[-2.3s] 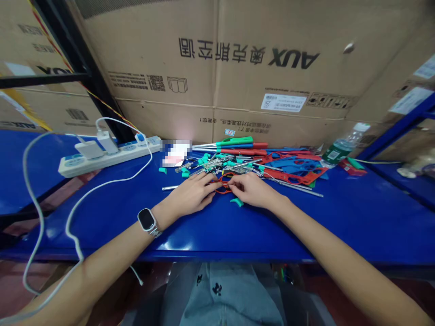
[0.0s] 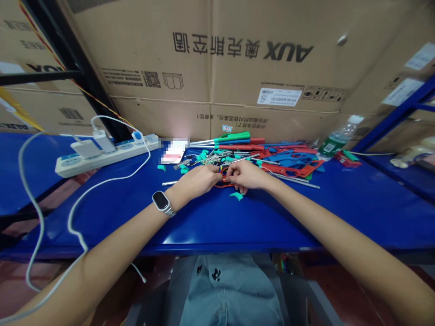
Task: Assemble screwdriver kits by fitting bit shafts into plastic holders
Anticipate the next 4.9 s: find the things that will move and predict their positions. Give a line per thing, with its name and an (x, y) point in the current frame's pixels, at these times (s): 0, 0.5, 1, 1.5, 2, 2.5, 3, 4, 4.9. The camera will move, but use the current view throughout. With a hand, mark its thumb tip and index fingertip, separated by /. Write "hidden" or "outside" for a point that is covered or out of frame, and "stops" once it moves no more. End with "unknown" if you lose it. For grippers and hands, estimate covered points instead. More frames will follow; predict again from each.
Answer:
left hand: (216, 178)/(216, 185) (216, 177)/(218, 182) (216, 178)/(219, 182) (218, 179)/(219, 184) (215, 181)/(222, 182) (210, 180)/(217, 183) (201, 184)/(212, 185) (215, 186)/(222, 183) (216, 188)/(220, 184)

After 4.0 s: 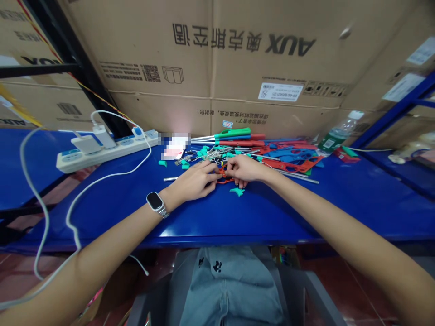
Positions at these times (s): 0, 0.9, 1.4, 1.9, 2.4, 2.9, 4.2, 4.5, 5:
green plastic trigger: (237, 191) (237, 191) (237, 192) (228, 156) (221, 165) (223, 170) (221, 175) (220, 174) (223, 179)
left hand: (216, 181)/(223, 179) (217, 183)/(221, 180) (210, 173)/(212, 174) (227, 161)/(225, 164) (221, 173)/(222, 169) (219, 171)/(216, 170) (217, 174)/(216, 176) (218, 174)/(215, 176) (218, 177)/(215, 180)
right hand: (224, 176)/(228, 175) (232, 172)/(229, 172) (238, 193)/(235, 194) (220, 164)/(224, 158) (215, 168)/(223, 163) (223, 180)/(219, 170) (236, 181)/(226, 176) (236, 185)/(224, 180) (235, 186)/(225, 183)

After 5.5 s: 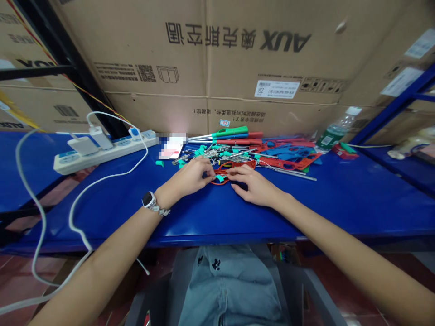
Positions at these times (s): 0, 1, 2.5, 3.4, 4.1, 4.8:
right hand: (232, 185)/(222, 181) (232, 186)/(222, 181) (224, 180)/(223, 177) (225, 179)/(225, 179) stops

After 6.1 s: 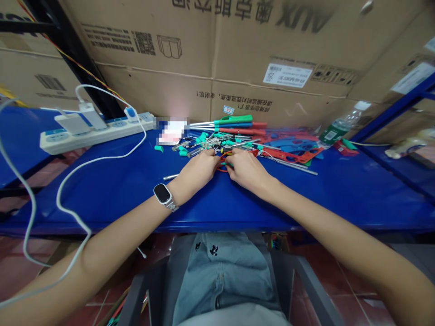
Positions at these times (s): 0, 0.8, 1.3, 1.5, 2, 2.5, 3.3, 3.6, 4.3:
orange handle cover shell: hidden hidden hidden (241, 158) (236, 157) (235, 143) (231, 163) (231, 165) (230, 168)
left hand: (214, 163)/(215, 168) (219, 164)/(220, 164) (224, 176)/(228, 169) (224, 177)/(229, 162) (207, 140)/(208, 145) (214, 133)/(215, 137) (221, 153)/(217, 157) (216, 151)/(213, 156) (215, 160)/(214, 162)
right hand: (229, 164)/(227, 168) (238, 167)/(231, 161) (235, 168)/(233, 167) (245, 153)/(239, 150) (240, 159)/(239, 154) (243, 151)/(230, 142) (228, 172)/(225, 157) (227, 171)/(227, 162) (225, 176)/(224, 166)

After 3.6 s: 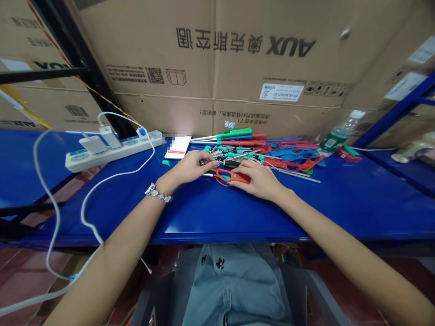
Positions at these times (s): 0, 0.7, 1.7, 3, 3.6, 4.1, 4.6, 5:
orange handle with metal shaft: (219, 178) (218, 178) (218, 179) (222, 154) (211, 161) (207, 158) (206, 163) (207, 162)
green plastic trigger: (226, 178) (226, 180) (227, 180) (230, 164) (212, 165) hidden hidden hidden
orange handle cover shell: (233, 176) (232, 179) (233, 179) (235, 164) (220, 181) (194, 179) (171, 178) (171, 178)
left hand: (219, 163)/(216, 168) (218, 172)/(218, 173) (214, 178)/(215, 178) (202, 132)/(190, 133) (217, 138)/(215, 151) (217, 156)/(210, 164) (215, 163)/(211, 167) (217, 160)/(215, 165)
right hand: (230, 182)/(230, 173) (229, 187)/(228, 177) (230, 186)/(228, 178) (228, 168)/(237, 174) (215, 168)/(220, 181) (235, 151)/(236, 155) (226, 152)/(234, 153) (243, 141)/(247, 148)

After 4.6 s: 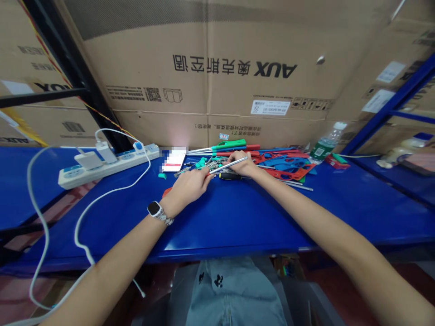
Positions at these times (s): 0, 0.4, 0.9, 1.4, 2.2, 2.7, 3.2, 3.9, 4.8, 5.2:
orange handle with metal shaft: (203, 176) (204, 174) (204, 175) (203, 174) (205, 176) (205, 174) (203, 175) (202, 178) (220, 174) (225, 172)
orange handle cover shell: (168, 192) (167, 192) (167, 191) (166, 191) (169, 191) (169, 189) (166, 188) (167, 190) (200, 183) (214, 179)
small green plastic collar: hidden hidden (242, 159) (242, 161) (247, 163) (244, 163) (245, 164) (237, 164) (232, 168) (229, 170)
left hand: (212, 175)/(207, 179) (213, 173)/(211, 177) (212, 174)/(209, 180) (212, 174)/(208, 179) (215, 174)/(212, 175) (214, 174)/(212, 171) (211, 175)/(207, 174) (214, 176)/(208, 172) (219, 185)/(222, 155) (211, 184)/(216, 168)
right hand: (222, 163)/(230, 165) (237, 154)/(242, 160) (241, 149)/(243, 158) (239, 153)/(247, 161) (243, 145)/(253, 165) (242, 155)/(247, 166) (242, 148)/(253, 165) (235, 147)/(247, 170) (214, 165)/(219, 182) (226, 158)/(234, 174)

